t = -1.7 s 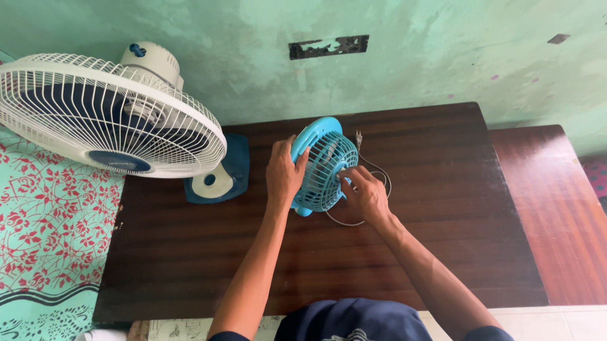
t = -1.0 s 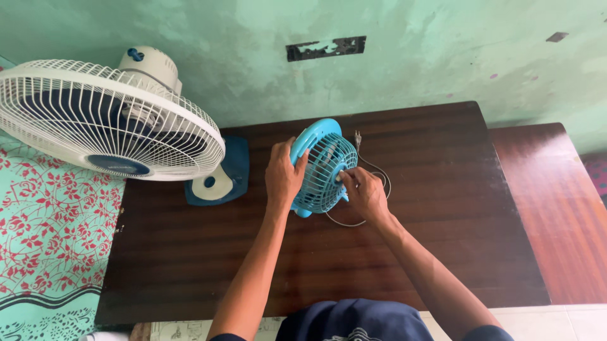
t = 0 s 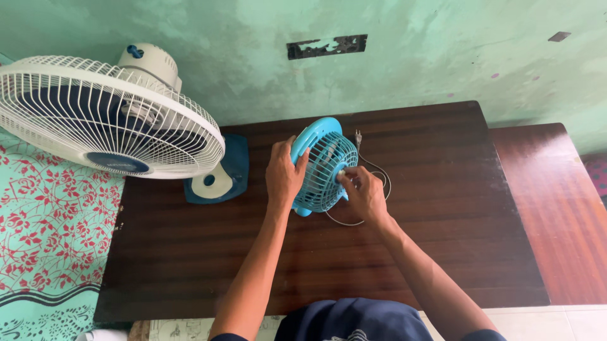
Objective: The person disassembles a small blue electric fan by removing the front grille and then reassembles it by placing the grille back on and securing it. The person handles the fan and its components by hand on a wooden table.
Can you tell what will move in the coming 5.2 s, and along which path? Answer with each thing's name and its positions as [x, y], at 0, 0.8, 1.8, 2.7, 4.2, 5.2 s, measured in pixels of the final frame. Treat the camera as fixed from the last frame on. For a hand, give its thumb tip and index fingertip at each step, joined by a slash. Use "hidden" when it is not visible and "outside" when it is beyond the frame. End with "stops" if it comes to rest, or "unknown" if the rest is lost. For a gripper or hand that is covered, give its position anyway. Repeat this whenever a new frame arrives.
small blue cartoon-face fan: [322, 166] [322, 166] [324, 167] [344, 180] [347, 183] [343, 170]
left hand: [308, 149]/[295, 138] [308, 148]/[295, 137] [311, 151]/[297, 138] [349, 169]/[347, 160] [316, 191]/[290, 170] [317, 161]/[298, 143]
right hand: [340, 178]/[345, 172] [339, 179]/[343, 184] [354, 168]/[351, 173] [382, 120]/[372, 121] [365, 176]/[367, 154] [391, 161]/[378, 146]

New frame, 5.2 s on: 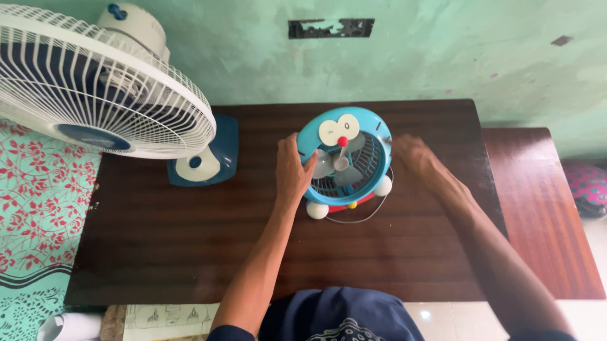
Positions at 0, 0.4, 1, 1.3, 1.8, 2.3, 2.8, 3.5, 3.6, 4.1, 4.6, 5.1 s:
small blue cartoon-face fan: [344, 161] [365, 167] [369, 167] [350, 156] [341, 155] [333, 152] [327, 149] [340, 142] [339, 144] [339, 149] [337, 148] [334, 145]
red-handled screwdriver: hidden hidden hidden [429, 159] [396, 143] [390, 134] [379, 129] [395, 134] [395, 136] [395, 142] [392, 134] [389, 132]
left hand: [317, 150]/[299, 130] [346, 159]/[334, 131] [352, 155]/[345, 128] [326, 140]/[310, 119] [341, 208]/[341, 186] [339, 203]/[341, 182] [338, 199]/[340, 178] [339, 193]/[340, 176] [339, 192]/[340, 177] [335, 199]/[338, 186] [344, 195]/[340, 184] [340, 192]/[338, 186]
right hand: [394, 154]/[381, 138] [378, 197]/[361, 189] [376, 202]/[367, 198] [396, 170]/[421, 161] [376, 159]/[389, 154] [368, 157]/[383, 146] [363, 153]/[376, 144] [373, 155]/[388, 147] [373, 155]/[388, 147] [373, 161]/[387, 154] [372, 157]/[385, 147] [367, 156]/[383, 148]

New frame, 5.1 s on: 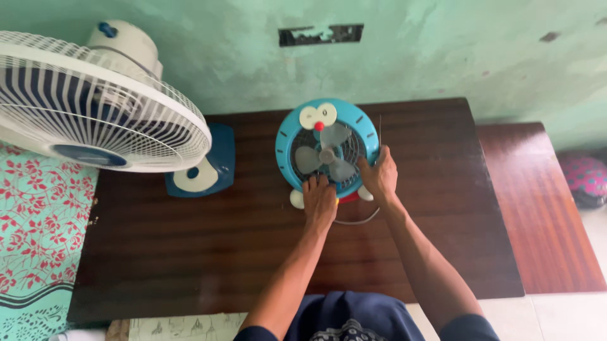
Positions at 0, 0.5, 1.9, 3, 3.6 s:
small blue cartoon-face fan: [327, 152] [332, 161] [335, 168] stops
red-handled screwdriver: [380, 137] [389, 148] hidden hidden hidden
left hand: [335, 198]/[333, 193] [300, 173]/[273, 153] [333, 206]/[310, 173] [332, 208]/[303, 178] [333, 206]/[304, 178]
right hand: [361, 161]/[376, 152] [365, 165]/[375, 160] [341, 206]/[354, 170] stops

